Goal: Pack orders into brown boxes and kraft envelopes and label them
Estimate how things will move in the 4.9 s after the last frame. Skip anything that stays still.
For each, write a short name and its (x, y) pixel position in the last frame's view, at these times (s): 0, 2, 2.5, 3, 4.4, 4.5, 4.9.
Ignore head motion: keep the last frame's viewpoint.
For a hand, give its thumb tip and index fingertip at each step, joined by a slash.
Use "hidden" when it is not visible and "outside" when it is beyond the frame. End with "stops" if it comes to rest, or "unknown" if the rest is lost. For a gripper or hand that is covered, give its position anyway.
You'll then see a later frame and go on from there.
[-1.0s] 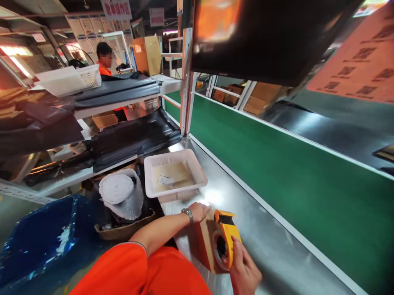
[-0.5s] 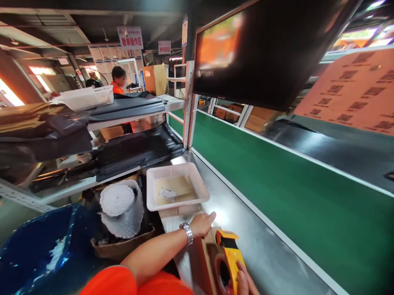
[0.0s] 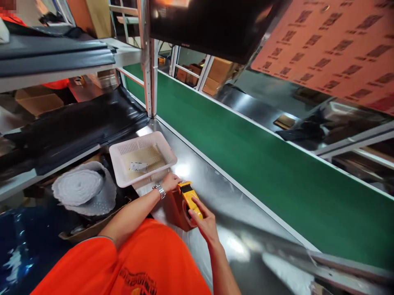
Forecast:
small brown cardboard box: (177, 206) (182, 199) (181, 201) (186, 196) (186, 190) stops
yellow tape dispenser: (190, 202) (223, 237) (226, 242) stops
white printed shipping label: (138, 166) (138, 166) (138, 166) (138, 166) (160, 177) (162, 178) (168, 194)
left hand: (183, 179)/(179, 186) (173, 180)/(170, 190) (168, 186)/(169, 198) (161, 179)/(159, 187) unknown
right hand: (191, 210)/(191, 202) (212, 240)/(222, 232) (206, 215)/(199, 204) (193, 196)/(206, 195) (177, 177)/(188, 174) (170, 178)/(177, 172) (171, 200)/(171, 206)

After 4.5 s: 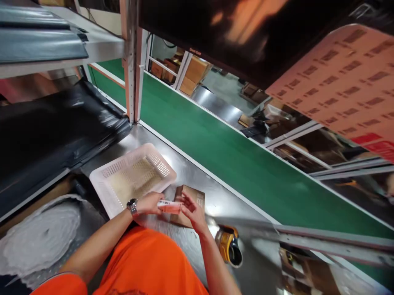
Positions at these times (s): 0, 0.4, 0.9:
white printed shipping label: (170, 206) (184, 229) (197, 239)
left hand: (161, 216)/(164, 208) (184, 218)/(178, 215) (202, 253)/(196, 247)
right hand: (181, 207)/(182, 194) (190, 237)/(188, 240) (211, 267)/(199, 258)

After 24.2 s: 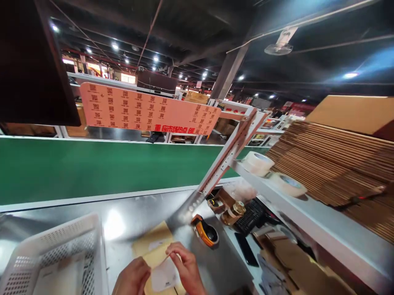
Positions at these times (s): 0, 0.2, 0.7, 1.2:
white shipping label: (164, 275) (160, 274) (155, 271) (157, 270)
yellow label backing paper: (155, 257) (152, 254) (141, 256) (143, 260)
left hand: (150, 271)/(154, 280) (147, 264)/(150, 275) (143, 273)/(146, 280) (137, 274)/(140, 279)
right hand: (171, 254)/(167, 257) (166, 253)/(167, 240) (153, 251)/(155, 239) (156, 266)/(154, 250)

